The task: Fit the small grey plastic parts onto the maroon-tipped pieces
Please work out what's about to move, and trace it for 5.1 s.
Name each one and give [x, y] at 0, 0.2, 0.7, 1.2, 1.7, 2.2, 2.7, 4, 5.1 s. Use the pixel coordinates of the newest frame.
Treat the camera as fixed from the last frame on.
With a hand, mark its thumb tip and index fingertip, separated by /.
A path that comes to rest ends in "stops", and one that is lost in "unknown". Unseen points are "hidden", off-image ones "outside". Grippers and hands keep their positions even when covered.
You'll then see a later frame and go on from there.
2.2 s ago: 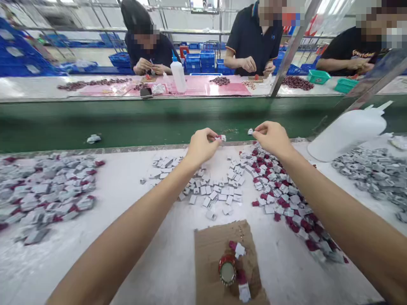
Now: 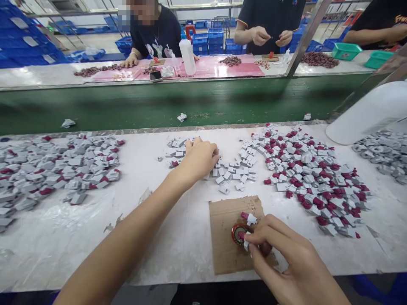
maroon-tipped grey piece: [245, 239] [247, 234] [273, 184] [265, 187] [258, 188] [230, 113] [99, 115] stops
maroon-tipped grey piece: [307, 116] [307, 116] [307, 116] [307, 116] [307, 116] [272, 120] [244, 123] [257, 230] [246, 232]
small grey plastic part: hidden hidden [245, 175] [254, 183] [252, 184] hidden hidden hidden hidden
small grey plastic part: hidden hidden hidden hidden hidden hidden hidden [226, 152] [226, 190]
left hand: [215, 155]/[217, 162] [215, 156]/[216, 159] [260, 183]/[256, 175] [270, 194]/[262, 184] [269, 197]/[260, 189] [231, 116]/[230, 115] [240, 130]/[242, 126] [228, 149]/[231, 149] [233, 195]/[228, 190]
right hand: [252, 243]/[247, 253] [254, 235]/[253, 246] [278, 183]/[280, 182] [273, 186]/[271, 185] [264, 186]/[263, 185] [261, 117]/[262, 116] [240, 131]/[244, 126] [265, 236]/[263, 240] [259, 234]/[250, 240]

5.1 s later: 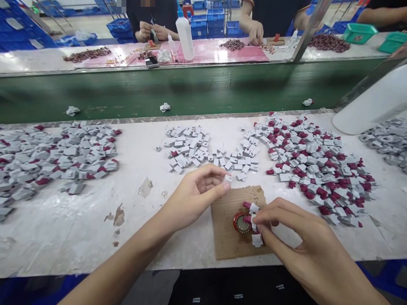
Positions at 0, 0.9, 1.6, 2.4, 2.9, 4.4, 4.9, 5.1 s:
maroon-tipped grey piece: [251, 220] [272, 174] [237, 115] [205, 87] stops
maroon-tipped grey piece: [308, 102] [308, 102] [308, 102] [251, 117] [262, 205] [260, 201] [272, 177] [267, 177]
small grey plastic part: [228, 179] [256, 173] hidden hidden hidden hidden hidden hidden
small grey plastic part: hidden hidden hidden hidden hidden [224, 192] [250, 178] [250, 179]
left hand: [235, 184]/[230, 179] [267, 180]/[261, 173] [237, 123]/[237, 121] [254, 120]/[252, 121] [211, 171]/[218, 165] [234, 198]/[227, 191] [259, 180]/[254, 179] [259, 180]/[255, 178]
right hand: [261, 222]/[252, 228] [276, 178]/[273, 174] [271, 115]/[269, 112] [250, 128]/[254, 121] [271, 211]/[266, 208] [264, 202]/[259, 200] [274, 180]/[270, 178] [269, 182]/[265, 178]

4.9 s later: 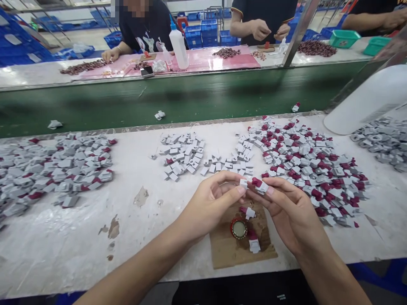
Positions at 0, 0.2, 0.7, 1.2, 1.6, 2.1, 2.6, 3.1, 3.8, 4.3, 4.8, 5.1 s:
maroon-tipped grey piece: [259, 185] [255, 185] [254, 170] [224, 106] [218, 100] [188, 93] stops
maroon-tipped grey piece: [296, 108] [296, 108] [296, 108] [270, 106] [258, 111] [233, 121] [239, 173] [232, 174] [254, 179] [255, 183] [255, 204] [255, 214]
small grey plastic part: [244, 184] [244, 185] [242, 175] hidden hidden hidden hidden hidden hidden hidden hidden hidden
left hand: [251, 186]/[248, 185] [252, 186]/[249, 183] [249, 180]/[251, 177] [225, 107]/[221, 106] [224, 123]/[219, 109] [228, 124]/[224, 125] [209, 177]/[219, 172] [215, 197]/[222, 195] [225, 182]/[229, 176] [251, 185]/[251, 185] [226, 161]/[231, 155] [228, 158]/[229, 158]
right hand: [267, 185]/[263, 183] [261, 188]/[259, 184] [254, 180]/[250, 176] [263, 109]/[269, 106] [253, 110]/[258, 106] [236, 123]/[234, 124] [245, 171]/[240, 175] [229, 177]/[232, 178] [258, 180]/[258, 176] [255, 190]/[256, 184] [262, 206]/[258, 204] [266, 220]/[261, 218]

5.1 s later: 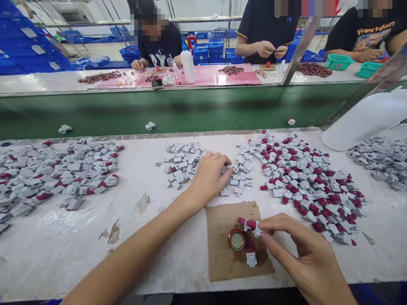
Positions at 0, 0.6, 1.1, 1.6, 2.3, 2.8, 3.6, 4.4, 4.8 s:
maroon-tipped grey piece: [253, 226] [240, 243] [237, 249] [265, 201] [256, 193] [245, 183] [217, 124] [198, 126] [198, 126]
maroon-tipped grey piece: [291, 122] [291, 122] [291, 122] [291, 122] [291, 122] [291, 122] [227, 121] [249, 246] [242, 241]
small grey plastic part: hidden [226, 187] [229, 189] [239, 186] [247, 189] [240, 182] hidden hidden hidden
left hand: [229, 168]/[230, 169] [227, 192]/[234, 186] [231, 194]/[234, 187] [243, 191]/[242, 184] [253, 194]/[251, 188] [249, 189]/[248, 184] [217, 124]/[213, 123] [215, 169]/[215, 170] [226, 179]/[222, 177]
right hand: [264, 233]/[259, 231] [255, 252]/[247, 256] [253, 254]/[246, 259] [275, 200]/[274, 198] [266, 194]/[263, 192] [251, 187]/[251, 185] [223, 120]/[225, 118] [259, 254]/[249, 249] [253, 251]/[242, 250]

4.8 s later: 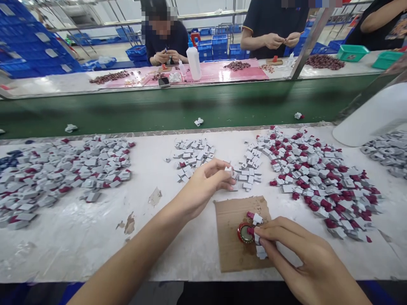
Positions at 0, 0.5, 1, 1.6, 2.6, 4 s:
maroon-tipped grey piece: [254, 232] [252, 230] [273, 182] [263, 185] [223, 117] [223, 117]
maroon-tipped grey piece: [299, 115] [299, 115] [299, 115] [299, 115] [247, 110] [254, 235]
small grey plastic part: [228, 171] [227, 176] [255, 180] [255, 184] hidden hidden
left hand: [236, 172]/[232, 171] [234, 178]/[233, 174] [266, 186]/[260, 179] [267, 191]/[260, 188] [230, 122]/[229, 112] [214, 178]/[216, 179]
right hand: [264, 242]/[253, 240] [261, 235]/[250, 236] [278, 183]/[276, 178] [267, 187]/[265, 184] [241, 108]/[245, 110] [263, 242]/[258, 242]

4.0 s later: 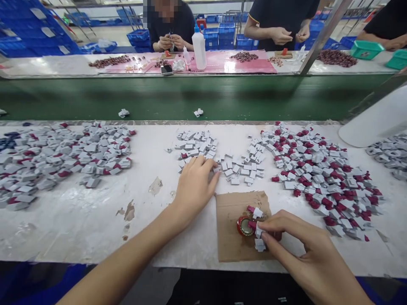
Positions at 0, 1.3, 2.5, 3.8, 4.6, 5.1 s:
maroon-tipped grey piece: [256, 227] [276, 181] [224, 120] [200, 107] stops
maroon-tipped grey piece: hidden [345, 104] [305, 106] [260, 222] [253, 221] [283, 176]
small grey plastic part: hidden hidden hidden hidden [233, 175] [254, 172]
left hand: [215, 171]/[217, 171] [264, 185]/[262, 179] [222, 122]/[222, 123] [216, 164]/[220, 163] [241, 182]/[238, 175] [261, 180]/[257, 172]
right hand: [263, 234]/[257, 235] [277, 187]/[273, 185] [292, 101]/[294, 99] [270, 233]/[265, 231] [258, 232]/[251, 236] [284, 184]/[283, 182]

